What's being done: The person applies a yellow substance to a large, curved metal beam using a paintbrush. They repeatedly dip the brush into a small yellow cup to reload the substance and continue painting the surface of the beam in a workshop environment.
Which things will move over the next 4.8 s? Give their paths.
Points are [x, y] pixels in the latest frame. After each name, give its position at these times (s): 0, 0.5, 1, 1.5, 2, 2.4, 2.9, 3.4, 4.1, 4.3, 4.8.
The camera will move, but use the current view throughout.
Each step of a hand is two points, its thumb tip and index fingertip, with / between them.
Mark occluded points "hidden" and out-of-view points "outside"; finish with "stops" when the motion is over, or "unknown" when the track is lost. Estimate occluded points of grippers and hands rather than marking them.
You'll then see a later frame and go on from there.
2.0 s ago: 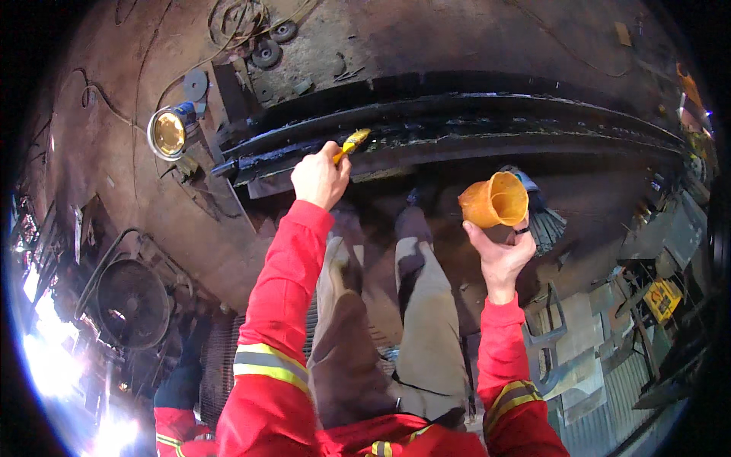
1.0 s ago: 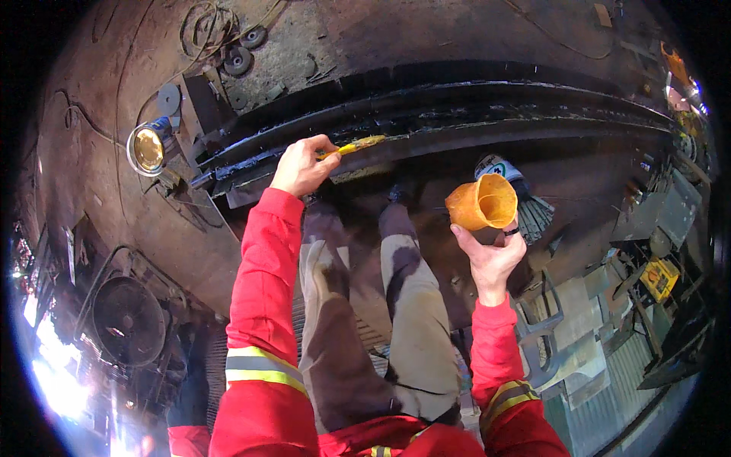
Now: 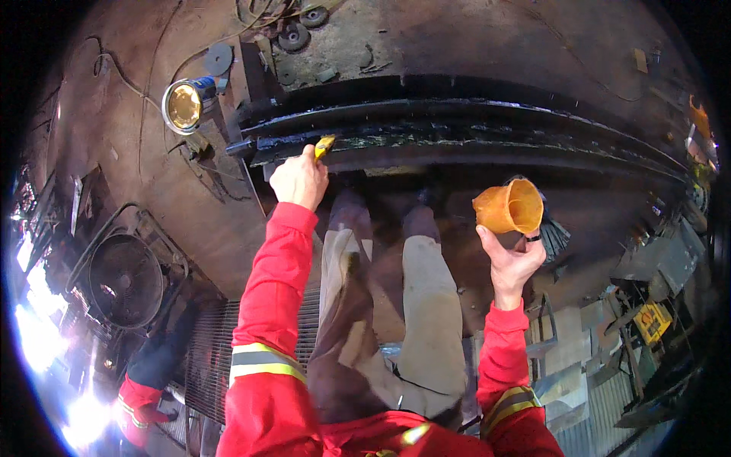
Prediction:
yellow paintbrush: [323, 146] [377, 154] [361, 156] [242, 276] [258, 401] [244, 436] outside [285, 455] [284, 456] stops
small yellow-orange cup: [509, 208] [508, 213] [539, 225] [536, 279] outside [169, 432] [122, 388] [106, 373] [115, 385] [116, 387] [124, 390]
left hand: [324, 162]/[315, 156] [367, 169]/[357, 161] [349, 174]/[340, 167] [257, 302]/[257, 292] [274, 407]/[274, 400] [251, 437]/[249, 432] outside [275, 446]/[281, 444] stops
right hand: [479, 230]/[505, 211] [481, 233]/[508, 213] [508, 236]/[533, 217] [485, 301]/[520, 264] outside [185, 435]/[171, 431] [130, 389]/[123, 386] [115, 376]/[107, 370] [124, 389]/[116, 382] [126, 391]/[117, 385] [134, 395]/[123, 388]

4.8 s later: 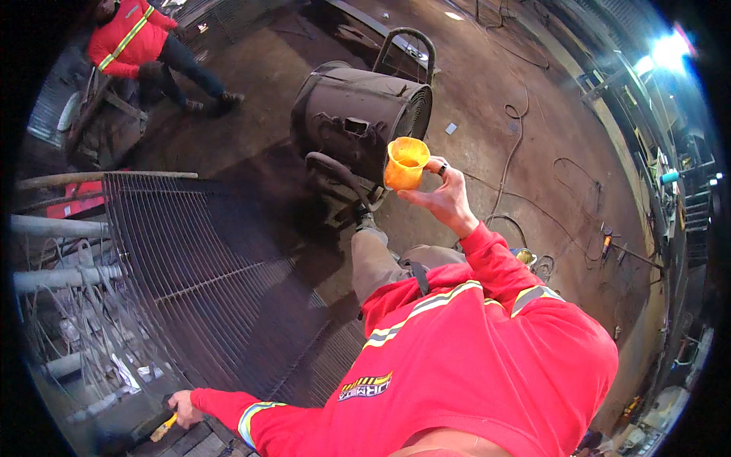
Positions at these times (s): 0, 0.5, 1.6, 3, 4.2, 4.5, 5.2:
yellow paintbrush: [164, 426] [169, 425] [553, 424] [562, 383] [589, 349] [555, 343] [522, 329]
small yellow-orange cup: [405, 163] [431, 190] [537, 420] [565, 386] [566, 375] [555, 380] [540, 382]
left hand: [170, 405]/[181, 416] [161, 402]/[172, 415] [555, 416]/[561, 416] [562, 382]/[561, 380] [585, 361]/[582, 354] [551, 346]/[551, 342] [518, 331]/[519, 328]
right hand: [401, 195]/[414, 167] [428, 221]/[445, 192] [527, 425]/[539, 424] [557, 392]/[567, 388] [559, 378]/[566, 377] [549, 383]/[555, 383] [534, 384]/[540, 383]

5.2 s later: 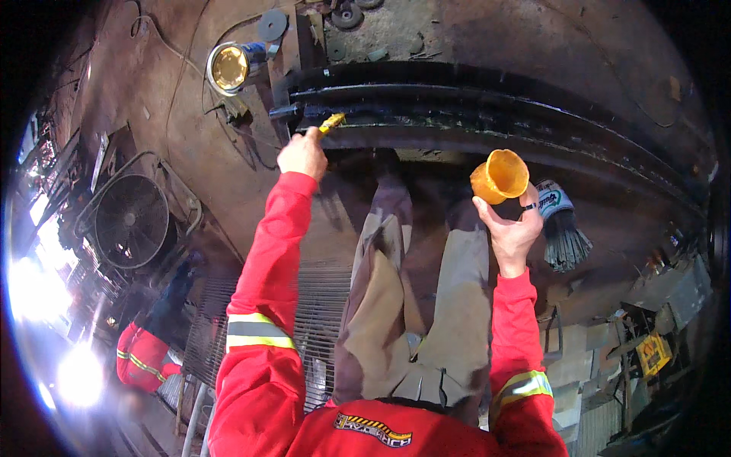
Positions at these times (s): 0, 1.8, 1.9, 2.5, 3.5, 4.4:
yellow paintbrush: [329, 125] [385, 126] [384, 120] [392, 128] [300, 129] [288, 133]
small yellow-orange cup: [500, 177] [538, 194] [538, 194] [534, 190] [458, 162] [441, 149]
left hand: [316, 147]/[315, 137] [365, 151]/[374, 138] [364, 146]/[371, 133] [383, 142]/[379, 131] [291, 148]/[288, 141] [271, 136]/[276, 142]
right hand: [478, 200]/[506, 180] [516, 213]/[544, 194] [516, 213]/[544, 194] [513, 210]/[540, 190] [440, 188]/[464, 159] [419, 177]/[446, 146]

